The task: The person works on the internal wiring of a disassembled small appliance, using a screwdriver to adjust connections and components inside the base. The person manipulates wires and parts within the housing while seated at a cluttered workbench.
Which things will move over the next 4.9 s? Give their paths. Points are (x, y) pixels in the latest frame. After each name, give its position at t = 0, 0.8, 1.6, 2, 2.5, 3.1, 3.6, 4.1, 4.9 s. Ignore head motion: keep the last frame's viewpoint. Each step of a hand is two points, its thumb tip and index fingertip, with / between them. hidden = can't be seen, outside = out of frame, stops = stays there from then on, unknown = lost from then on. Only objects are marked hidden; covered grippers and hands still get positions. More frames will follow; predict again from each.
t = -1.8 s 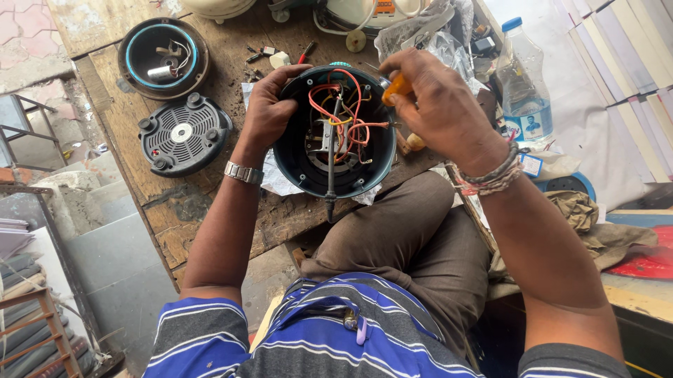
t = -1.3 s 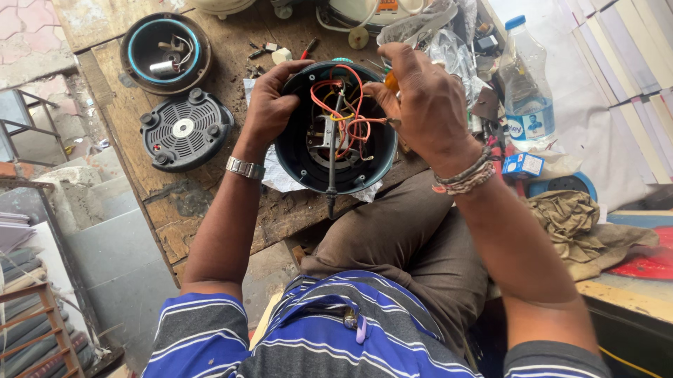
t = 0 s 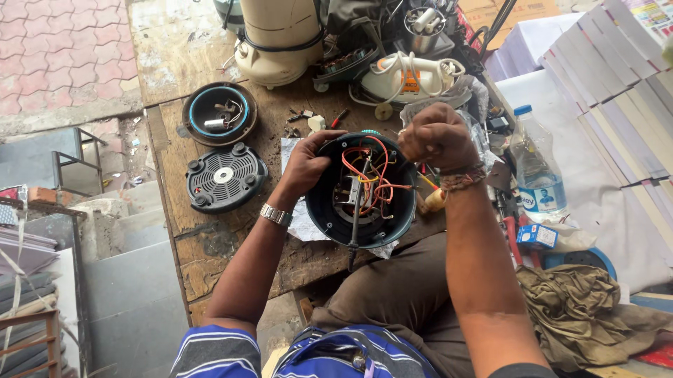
right hand: (424, 124)/(435, 143) (420, 115)/(407, 123) (409, 156)/(415, 142) (409, 131)/(433, 125) (412, 133)/(433, 124) (412, 142)/(423, 133) (406, 142)/(420, 132) (409, 141)/(416, 130) (408, 142)/(425, 124)

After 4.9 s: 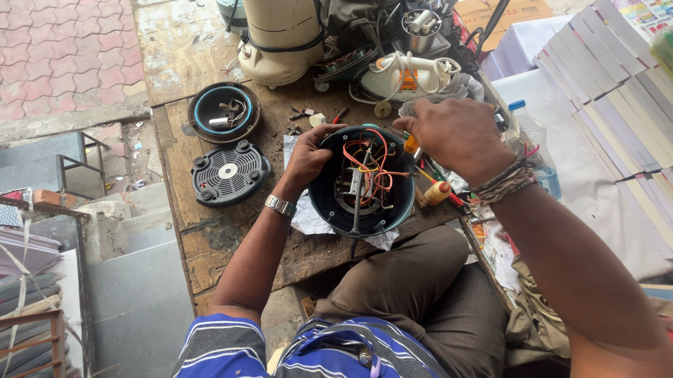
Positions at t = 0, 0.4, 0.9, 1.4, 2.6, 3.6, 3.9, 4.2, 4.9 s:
orange-handled screwdriver: (411, 145) (411, 144) (403, 151) (407, 149) (419, 146) (444, 159) (457, 175) (444, 188) (440, 199)
round dark mixer housing with motor and wires: (362, 181) (362, 180) (359, 183) (358, 183) (361, 183) (362, 162) (372, 172) (379, 178) (381, 178)
left hand: (334, 154)/(346, 129) (332, 155)/(345, 129) (330, 157)/(344, 128) (329, 157)/(344, 129) (333, 177)/(329, 156) (320, 179)/(316, 160) (330, 193)/(319, 163) (338, 198)/(326, 167) (340, 198)/(329, 168)
right hand: (407, 139)/(423, 122) (405, 137)/(417, 119) (398, 144)/(401, 130) (399, 149)/(393, 130) (411, 151)/(414, 124) (446, 160)/(474, 127) (459, 179)/(483, 149) (448, 194)/(465, 162) (441, 205)/(458, 179)

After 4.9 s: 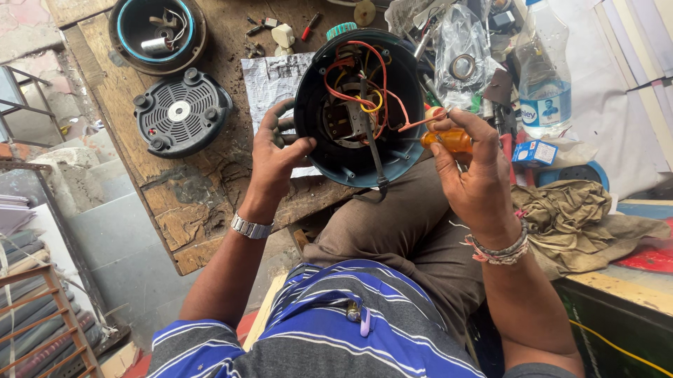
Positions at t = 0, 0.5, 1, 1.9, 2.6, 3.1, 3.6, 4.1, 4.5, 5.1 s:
orange-handled screwdriver: (431, 140) (431, 142) (427, 145) (401, 100) (399, 76) (395, 83) (391, 82) (392, 71) (395, 84) (396, 80)
round dark mixer housing with motor and wires: (361, 108) (362, 110) (360, 108) (332, 90) (327, 84) stops
left hand: (311, 140)/(295, 99) (311, 141)/(296, 101) (310, 139)/(293, 99) (286, 126)/(271, 95) (283, 115)/(265, 93) stops
right hand: (433, 145)/(456, 113) (432, 148)/(450, 122) (432, 164)/(435, 146) (393, 101)/(408, 71) (380, 90)/(386, 56) (383, 72)/(403, 54) (376, 78)/(380, 55) (378, 81)/(379, 47) (386, 84)/(369, 47) (384, 69)/(405, 57)

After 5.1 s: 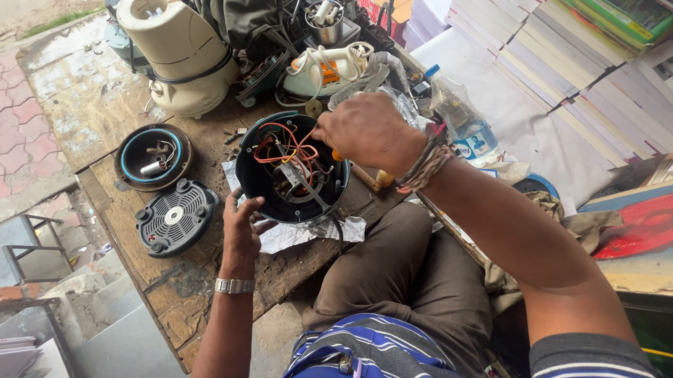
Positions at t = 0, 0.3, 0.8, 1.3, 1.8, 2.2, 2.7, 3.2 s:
orange-handled screwdriver: (338, 154) (338, 155) (340, 156) (334, 151) (329, 155) (299, 144) (266, 153) (261, 154)
left hand: (260, 200)/(247, 187) (260, 200)/(249, 186) (259, 197)/(248, 186) (260, 195)/(254, 186) (266, 200)/(258, 187) (267, 198)/(260, 186) (267, 199)/(264, 188) (269, 201)/(265, 190)
right hand: (326, 149)/(341, 139) (316, 155)/(327, 134) (327, 147)/(331, 132) (317, 156)/(315, 132) (326, 160)/(308, 131) (315, 140)/(307, 113) (266, 158)/(250, 135) (260, 159)/(241, 139)

